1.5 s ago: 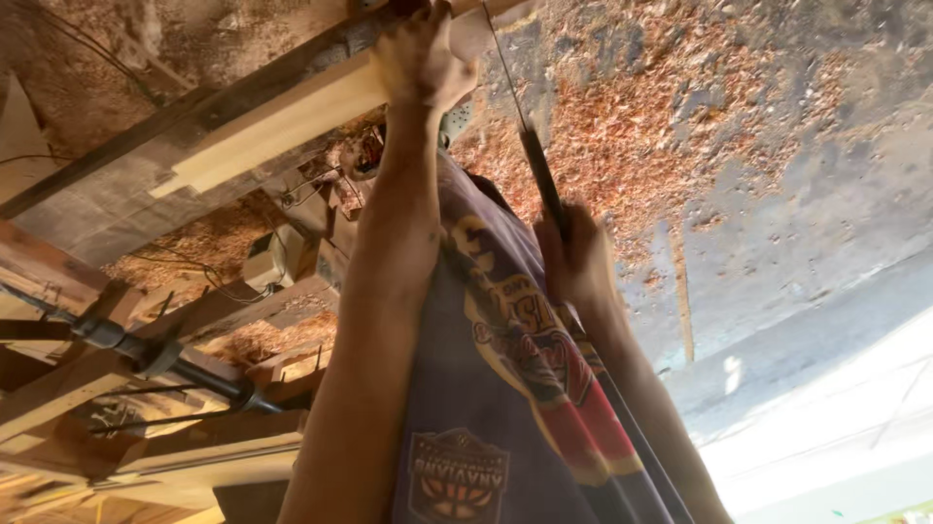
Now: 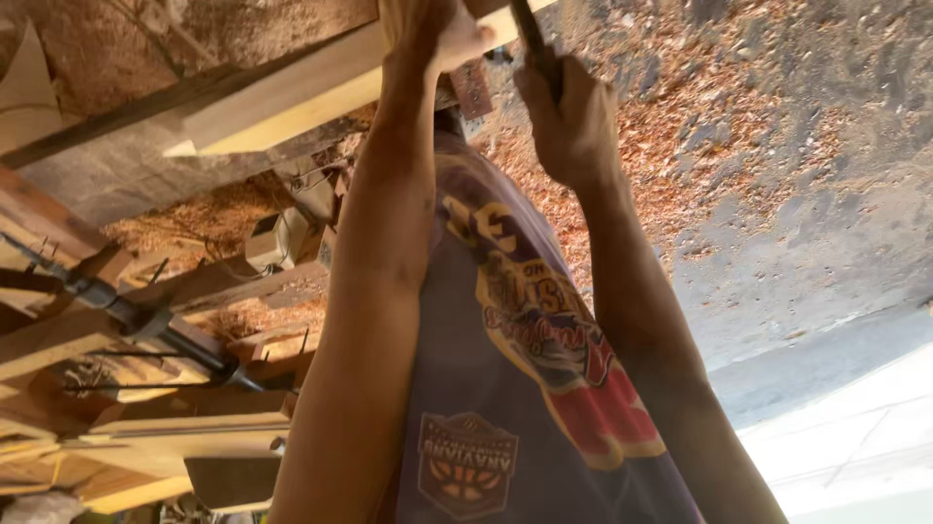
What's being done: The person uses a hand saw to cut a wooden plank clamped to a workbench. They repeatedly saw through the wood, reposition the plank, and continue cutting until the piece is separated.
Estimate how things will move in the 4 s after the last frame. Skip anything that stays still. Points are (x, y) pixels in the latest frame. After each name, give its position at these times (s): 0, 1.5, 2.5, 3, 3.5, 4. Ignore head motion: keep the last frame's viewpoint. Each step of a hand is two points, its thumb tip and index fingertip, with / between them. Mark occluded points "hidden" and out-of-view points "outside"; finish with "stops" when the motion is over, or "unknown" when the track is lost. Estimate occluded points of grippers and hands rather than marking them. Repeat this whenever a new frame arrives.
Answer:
hand saw: (525, 22) outside (505, 26) (529, 102) (511, 56) outside
pale wooden plank: (357, 73) (355, 109) (367, 79) (376, 69) (381, 53) (387, 64)
left hand: (494, 32)/outside outside/(398, 25) outside/(409, 6) outside outside outside/(417, 16)
right hand: (529, 85)/(536, 108) (521, 64)/(515, 90) (522, 114)/(519, 141) (549, 186)/(545, 209) (523, 143)/(523, 163) (516, 93)/(515, 116)

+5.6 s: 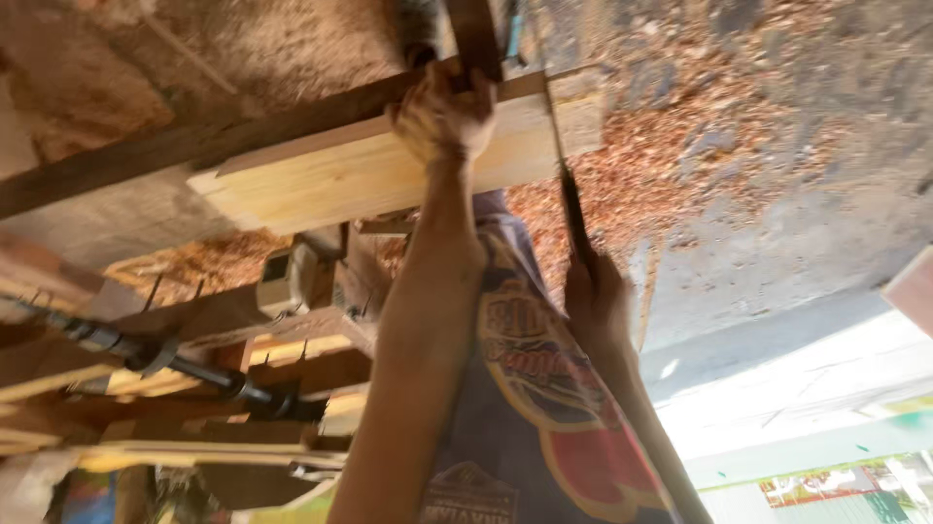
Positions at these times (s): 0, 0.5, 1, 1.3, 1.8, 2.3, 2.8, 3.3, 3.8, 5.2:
hand saw: (564, 166) (565, 222) (566, 219) (537, 71) (597, 137) (579, 180) (605, 70) (683, 125) (641, 171) (697, 176)
pale wooden plank: (401, 157) (394, 157) (397, 150) (401, 145) (400, 144) (388, 143) (387, 132) (411, 134) (397, 130) (408, 106)
left hand: (466, 60)/(447, 68) (464, 56)/(448, 62) (457, 51)/(437, 42) (451, 52)/(436, 56) (450, 50)/(434, 51) (453, 53)/(437, 60) (466, 57)/(441, 55) (481, 138)/(445, 62) (454, 113)/(447, 73) (475, 96)/(459, 43)
right hand: (572, 235)/(569, 244) (578, 261)/(574, 267) (576, 251)/(573, 267) (552, 165)/(558, 171) (618, 239)/(605, 256) (622, 265)/(604, 282) (672, 140)/(631, 151) (685, 219)/(675, 232) (649, 261)/(638, 266) (694, 258)/(662, 269)

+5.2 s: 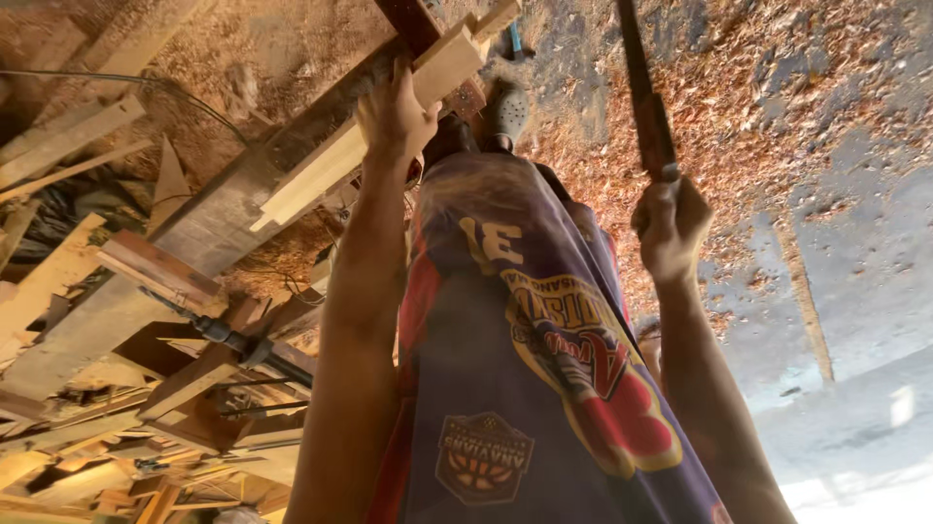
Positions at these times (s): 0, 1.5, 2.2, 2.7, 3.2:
hand saw: (644, 99) (583, 43) (563, 61) (560, 90) (528, 109)
pale wooden plank: (379, 122) (420, 143) (416, 151) (397, 151) (381, 144)
left hand: (438, 100)/(408, 57) (325, 171)/(336, 199) (429, 150)/(423, 134) (463, 118)/(445, 75) (476, 95)/(464, 72)
right hand: (669, 187)/(645, 213) (578, 135)/(587, 141) (570, 146)/(583, 153) (575, 172)/(580, 182) (566, 196)/(568, 206)

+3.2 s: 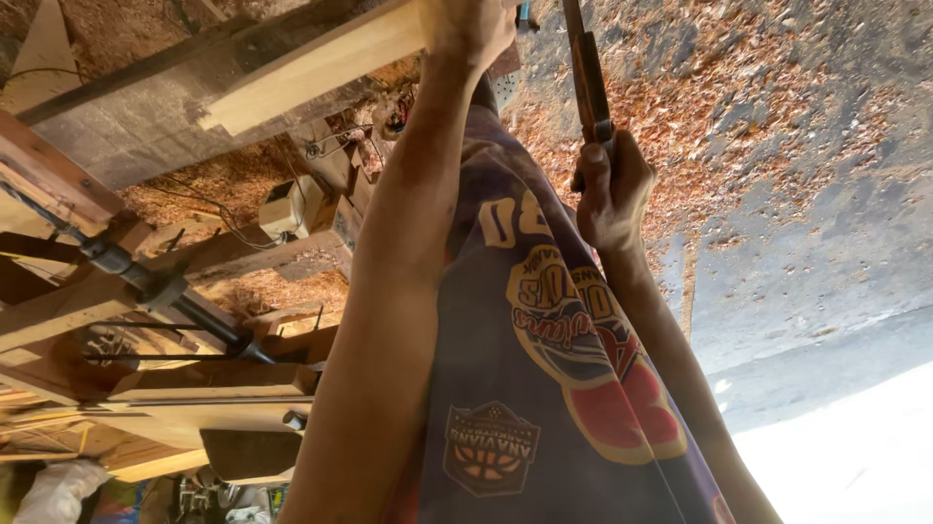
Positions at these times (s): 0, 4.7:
hand saw: (582, 44) outside
left hand: (498, 23)/outside (469, 25)/outside
right hand: (597, 156)/(586, 170) (571, 40)/(562, 64)

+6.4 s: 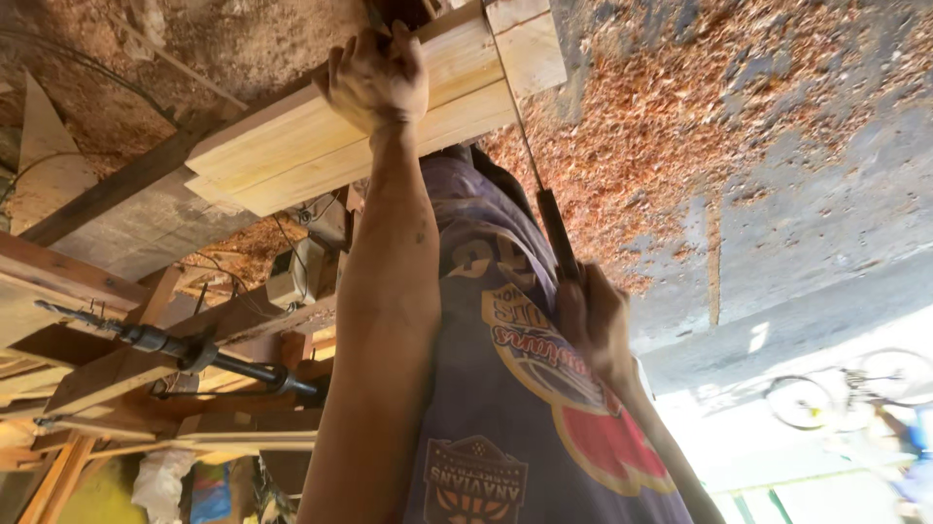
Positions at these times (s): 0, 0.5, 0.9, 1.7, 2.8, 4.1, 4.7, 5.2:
hand saw: (542, 189) (505, 116) (481, 28) (657, 106) (560, 195) (511, 116) (527, 124) (513, 103)
pale wooden plank: (379, 116) (370, 106) (361, 105) (381, 96) (379, 99) (373, 105) (376, 103) (386, 90)
left hand: (391, 21)/(388, 44) (397, 26)/(382, 28) (394, 32)/(381, 35) (400, 25)/(392, 40) (396, 8)/(393, 33) (391, 16)/(383, 26) (388, 25)/(388, 50) (384, 18)/(385, 43)
right hand: (572, 278)/(568, 287) (537, 209)/(531, 234) (492, 166)/(508, 173) (670, 246)/(639, 233) (590, 285)/(585, 286) (540, 182)/(543, 202) (555, 206)/(556, 223) (529, 176)/(538, 193)

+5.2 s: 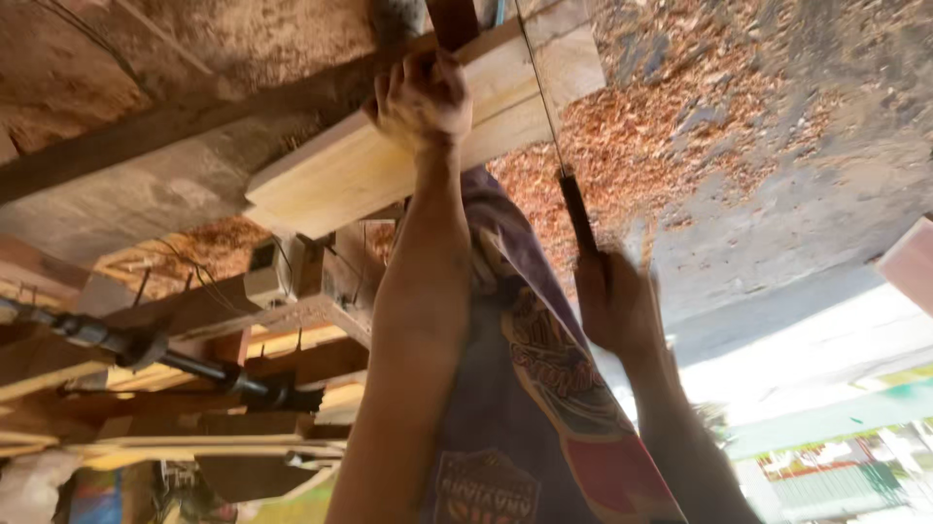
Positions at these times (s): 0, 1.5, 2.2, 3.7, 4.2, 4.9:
hand saw: (564, 172) (564, 81) (576, 134) (538, 160) (544, 142) (647, 212)
pale wooden plank: (423, 128) (406, 152) (398, 104) (379, 106) (392, 91) (392, 120)
left hand: (433, 64)/(427, 84) (445, 172)/(409, 97) (371, 125)/(373, 104) (467, 40)/(452, 2) (486, 39)/(463, 21) (438, 138)/(404, 74)
right hand: (574, 240)/(575, 252) (580, 158)/(577, 179) (585, 227)/(569, 204) (559, 246)/(548, 255) (573, 239)/(555, 232) (623, 257)/(622, 273)

